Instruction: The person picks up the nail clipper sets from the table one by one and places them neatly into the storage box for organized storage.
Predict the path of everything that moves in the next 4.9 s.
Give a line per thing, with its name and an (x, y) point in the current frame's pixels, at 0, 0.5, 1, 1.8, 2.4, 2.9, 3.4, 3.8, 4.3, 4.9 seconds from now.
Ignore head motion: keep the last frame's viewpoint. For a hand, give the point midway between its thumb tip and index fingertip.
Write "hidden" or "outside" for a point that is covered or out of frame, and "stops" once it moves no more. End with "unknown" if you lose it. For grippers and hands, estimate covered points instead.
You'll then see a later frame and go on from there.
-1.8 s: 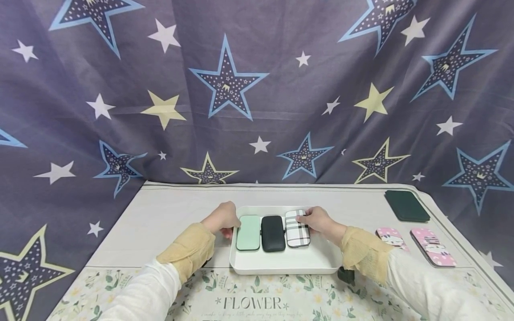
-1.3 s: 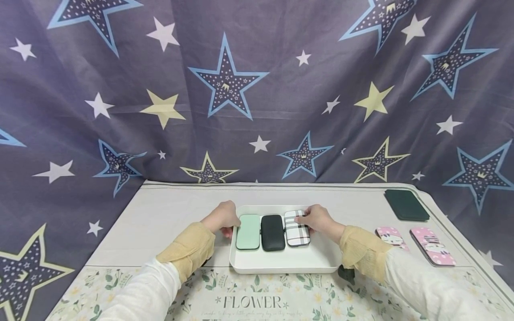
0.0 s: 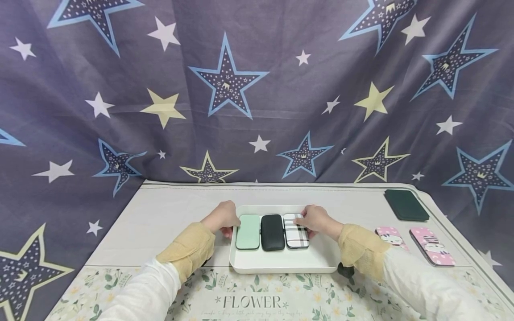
pink cartoon nail clipper case: (392, 239) (392, 239) (392, 239) (392, 239) (392, 239) (394, 244) (394, 244) (388, 241) (364, 231) (336, 224)
right hand: (288, 219) (291, 193) (338, 176) (375, 224) (379, 232) (380, 232) (382, 230) (378, 230) (354, 219) (325, 211)

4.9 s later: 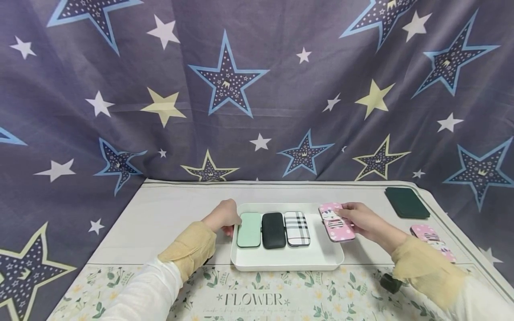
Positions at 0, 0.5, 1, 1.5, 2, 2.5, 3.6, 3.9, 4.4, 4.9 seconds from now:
pink cartoon nail clipper case: (337, 222) (303, 223) (279, 230) (268, 241) (261, 249) (258, 251) (256, 253) (258, 249) (258, 225) (249, 224)
right hand: (326, 210) (290, 208) (260, 216) (248, 229) (239, 239) (236, 241) (236, 244) (241, 237) (251, 215) (247, 215)

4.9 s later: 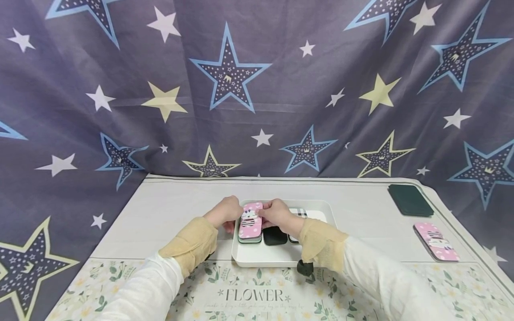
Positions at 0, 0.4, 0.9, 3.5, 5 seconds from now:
right hand: (248, 212) (247, 213) (249, 213) (411, 234) unknown

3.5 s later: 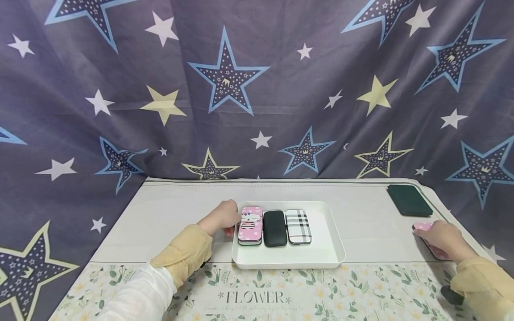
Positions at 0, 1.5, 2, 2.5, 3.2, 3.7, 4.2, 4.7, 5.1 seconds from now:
pink cartoon nail clipper case: (430, 238) hidden (409, 219) (376, 203) (327, 201) (295, 207) (279, 221) (273, 222) (274, 224)

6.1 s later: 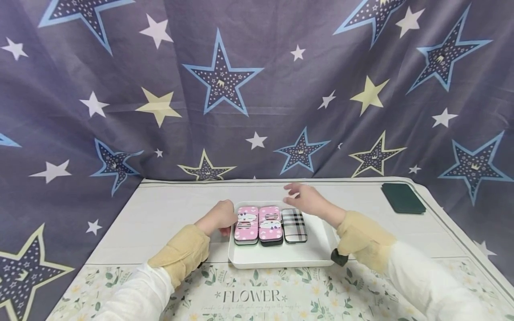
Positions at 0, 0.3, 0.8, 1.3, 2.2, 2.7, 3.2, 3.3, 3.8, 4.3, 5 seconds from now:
dark green nail clipper case: (403, 198) (403, 198) (403, 198) (403, 198) (398, 193) (398, 191) (397, 182) (395, 179) (382, 160) (353, 164) (315, 191)
right hand: (275, 193) (297, 168) (363, 147) (387, 174) (386, 195) (388, 196) (385, 184) (384, 181) (372, 162) (344, 167) (304, 193)

